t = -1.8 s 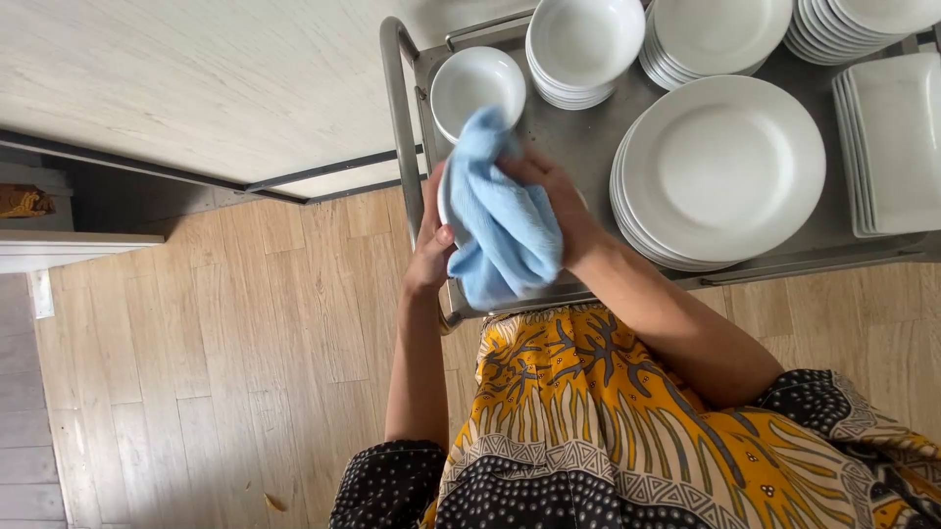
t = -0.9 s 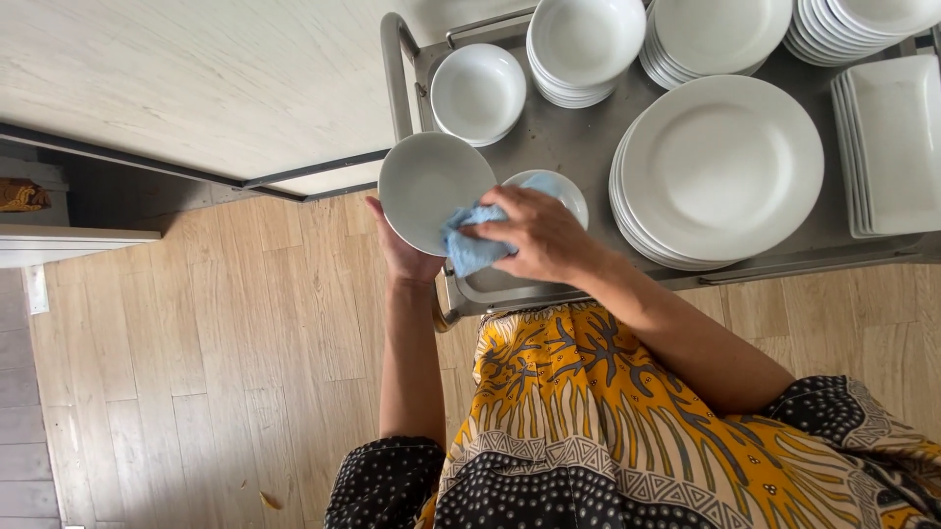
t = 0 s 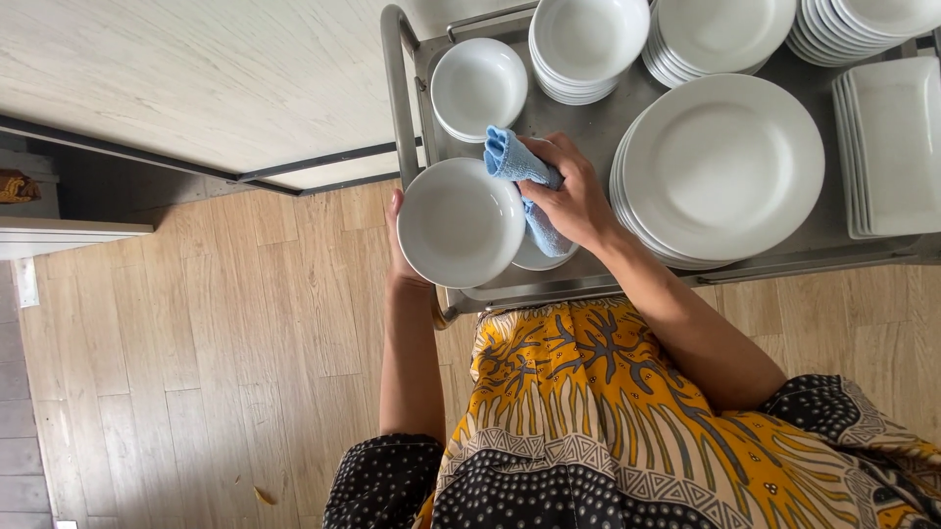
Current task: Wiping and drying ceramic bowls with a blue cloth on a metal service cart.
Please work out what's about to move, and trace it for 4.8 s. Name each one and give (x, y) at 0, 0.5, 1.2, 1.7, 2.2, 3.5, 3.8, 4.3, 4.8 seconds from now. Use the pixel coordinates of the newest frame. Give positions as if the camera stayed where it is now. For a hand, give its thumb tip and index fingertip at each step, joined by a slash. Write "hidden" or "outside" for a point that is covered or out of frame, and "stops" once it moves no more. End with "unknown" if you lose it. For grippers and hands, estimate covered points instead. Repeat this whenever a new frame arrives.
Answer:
light blue cloth: (529, 184) (526, 237) (500, 214) (505, 261) (509, 268) (510, 227) (489, 185) (517, 277) (580, 235)
small white ceramic bowl: (460, 222) (432, 198) (461, 206) (451, 198) (461, 201) (463, 200) (464, 202) (468, 200) (473, 203)
left hand: (393, 186)/(451, 180) (394, 182)/(450, 174) (398, 185)/(445, 173) (383, 185)/(434, 164) (403, 187)/(445, 171) (405, 188)/(452, 170) (405, 183)/(453, 167) (417, 192)/(456, 174) (415, 196)/(455, 174)
right hand: (521, 183)/(513, 141) (522, 242)/(516, 224) (512, 225)/(502, 202) (498, 260)/(483, 230) (488, 253)/(496, 241) (497, 235)/(509, 220) (488, 200)/(464, 169) (473, 243)/(494, 256) (541, 203)/(564, 221)

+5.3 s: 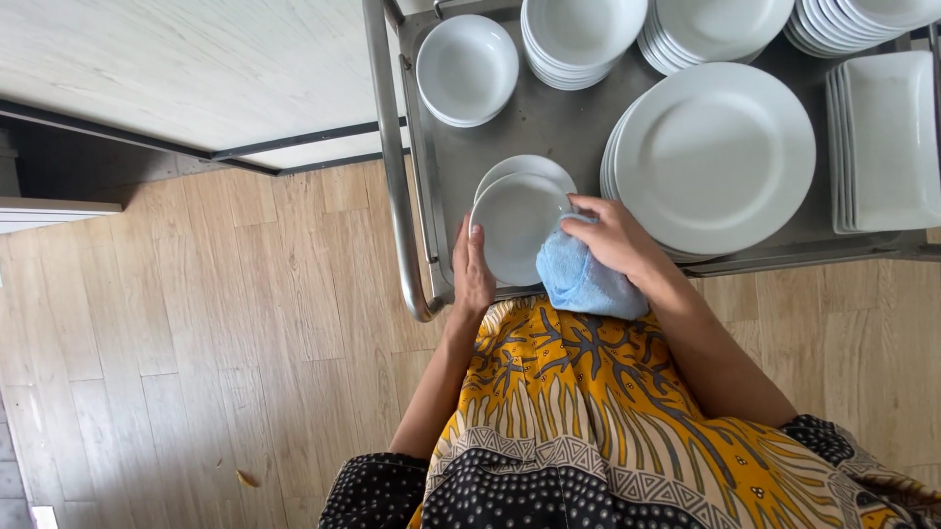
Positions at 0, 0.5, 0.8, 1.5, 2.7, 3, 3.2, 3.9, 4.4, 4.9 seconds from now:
light blue cloth: (584, 273) (585, 263) (577, 260) (571, 257) (611, 269) (615, 263) (632, 231) (600, 268) (652, 205) (539, 119)
small white ceramic bowl: (466, 68) (466, 68) (466, 68) (466, 68) (469, 71) (479, 67) (507, 81) (566, 160) (503, 150) (502, 156)
left hand: (473, 215)/(475, 196) (485, 211)/(492, 180) (484, 209)/(490, 178) (485, 207)/(480, 178) (489, 127)/(478, 118) (488, 104)/(484, 104) (512, 138)/(514, 137) (497, 200)/(465, 130) (442, 112)/(512, 97) (441, 96)/(521, 95)
right hand: (554, 227)/(564, 201) (562, 212)/(575, 196) (568, 204)/(579, 190) (566, 201)/(577, 189) (595, 215)/(596, 210) (604, 213)/(596, 202) (625, 161)/(618, 158) (593, 201)/(590, 191) (692, 144)/(698, 145) (507, 182)/(493, 127)

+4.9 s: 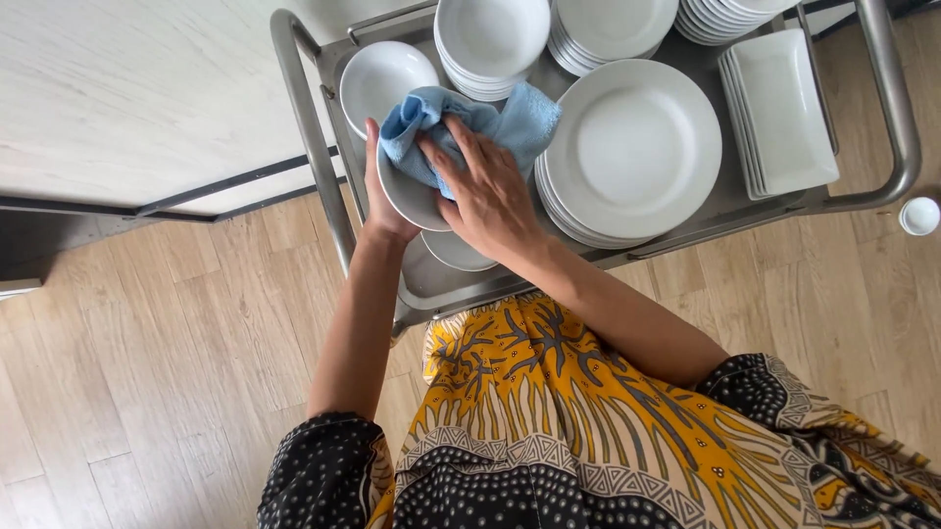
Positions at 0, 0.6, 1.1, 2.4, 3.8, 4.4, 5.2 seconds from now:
light blue cloth: (463, 129) (421, 120) (438, 232) (435, 145) (476, 180) (468, 223) (428, 193)
small white ceramic bowl: (434, 169) (408, 174) (402, 174) (399, 166) (422, 169) (419, 169) (424, 178)
left hand: (363, 119)/(443, 108) (336, 127)/(414, 109) (336, 129)/(396, 129) (326, 125)/(397, 118) (360, 124)/(424, 126) (352, 129)/(406, 126) (353, 146)/(400, 145)
right hand: (443, 194)/(419, 142) (432, 177)/(413, 112) (445, 240)/(441, 230) (440, 182)/(420, 147) (483, 200)/(471, 182) (442, 220)/(457, 214) (407, 207)/(388, 175)

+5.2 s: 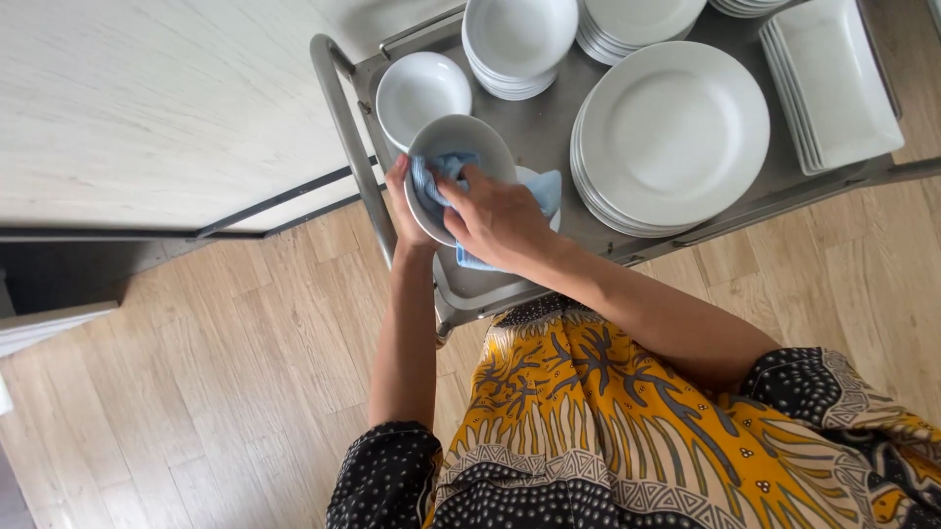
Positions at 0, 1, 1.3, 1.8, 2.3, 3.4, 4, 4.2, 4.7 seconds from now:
light blue cloth: (468, 194) (529, 218) (504, 172) (517, 270) (528, 260) (511, 148) (517, 186) (499, 160) (567, 258)
small white ceramic bowl: (460, 179) (460, 174) (464, 175) (464, 161) (433, 165) (476, 172) (461, 166) (474, 171) (463, 166)
left hand: (391, 155)/(435, 149) (404, 150)/(453, 141) (401, 147)/(455, 137) (418, 183)/(452, 115) (375, 179)/(413, 141) (410, 182)/(425, 127) (424, 200)/(419, 120) (432, 206)/(421, 115) (395, 203)/(409, 138)
right hand: (448, 209)/(429, 179) (511, 214)/(506, 202) (511, 187)/(493, 161) (500, 239)/(480, 240) (509, 232)/(505, 223) (512, 170)/(486, 124) (519, 180)/(496, 124) (491, 197)/(476, 145) (540, 217)/(548, 235)

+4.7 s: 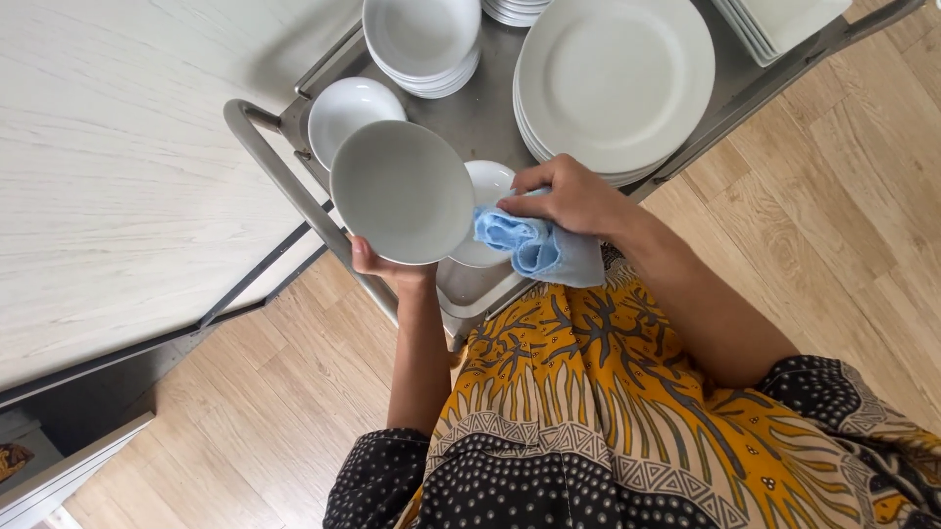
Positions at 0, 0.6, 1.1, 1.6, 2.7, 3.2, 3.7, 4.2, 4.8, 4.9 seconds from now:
light blue cloth: (541, 244) (552, 267) (545, 264) (541, 263) (614, 284) (606, 280) (607, 279) (612, 270) (580, 265) (580, 265)
small white ceramic bowl: (401, 193) (478, 207) (476, 209) (465, 244) stops
small white ceramic bowl: (356, 121) (356, 121) (356, 121) (356, 121) (356, 121) (355, 129) (350, 129) (317, 91) (497, 176) (504, 173)
left hand: (350, 252)/(344, 179) (428, 232)/(425, 202) (434, 238)/(420, 210) (435, 237)/(420, 213) (408, 163)/(390, 149) (389, 156)/(395, 151) (394, 149)/(390, 149) (316, 125)/(313, 114) (485, 242)/(488, 237) (491, 244)/(495, 232)
right hand: (499, 213)/(514, 228) (525, 213)/(524, 178) (524, 210)/(524, 172) (519, 210)/(520, 178) (568, 228)/(561, 220) (563, 229)/(557, 221) (564, 228)/(558, 221) (574, 214)/(566, 208) (537, 190)/(539, 169) (551, 197)/(546, 180)

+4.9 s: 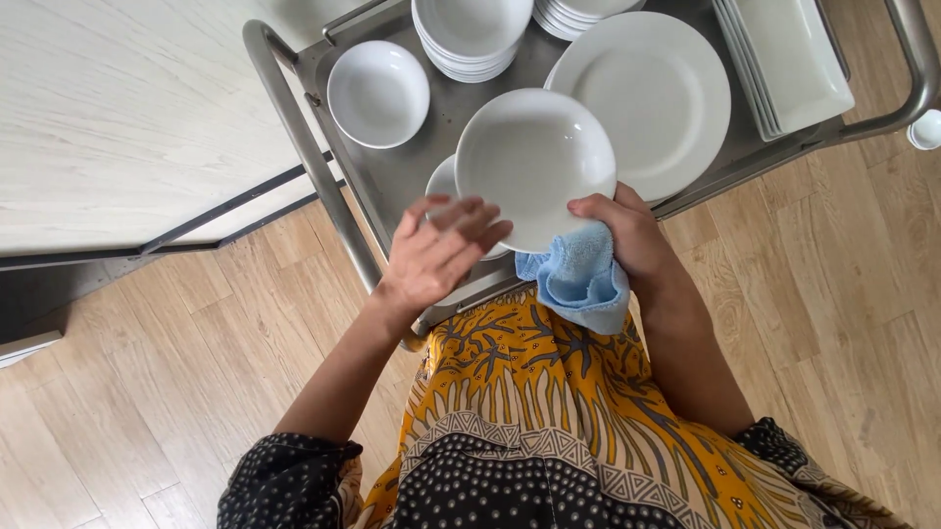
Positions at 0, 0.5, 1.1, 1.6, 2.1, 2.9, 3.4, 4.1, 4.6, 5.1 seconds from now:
light blue cloth: (578, 278) (541, 278) (517, 125) (543, 270) (528, 142) (527, 145) (552, 198) (551, 206) (541, 126) (506, 141)
small white ceramic bowl: (535, 169) (513, 157) (471, 170) (474, 177) (485, 176) (488, 179) (481, 168) (514, 176) (500, 181) (500, 192)
left hand: (500, 237)/(507, 225) (454, 96)/(533, 99) (448, 112)/(523, 122) (468, 171)/(497, 96) (502, 201)/(512, 105) (455, 149)/(497, 107) (443, 160)/(470, 90) (464, 122)/(482, 127) (449, 119)/(473, 140) (476, 161)/(468, 206)
right hand: (571, 205)/(564, 189) (547, 191)/(537, 189) (477, 191)/(470, 147) (526, 258)/(502, 228) (498, 180)/(509, 126) (519, 192)/(510, 143) (595, 181)/(571, 152) (514, 183)/(534, 160) (558, 167)/(552, 136) (524, 178)/(495, 149)

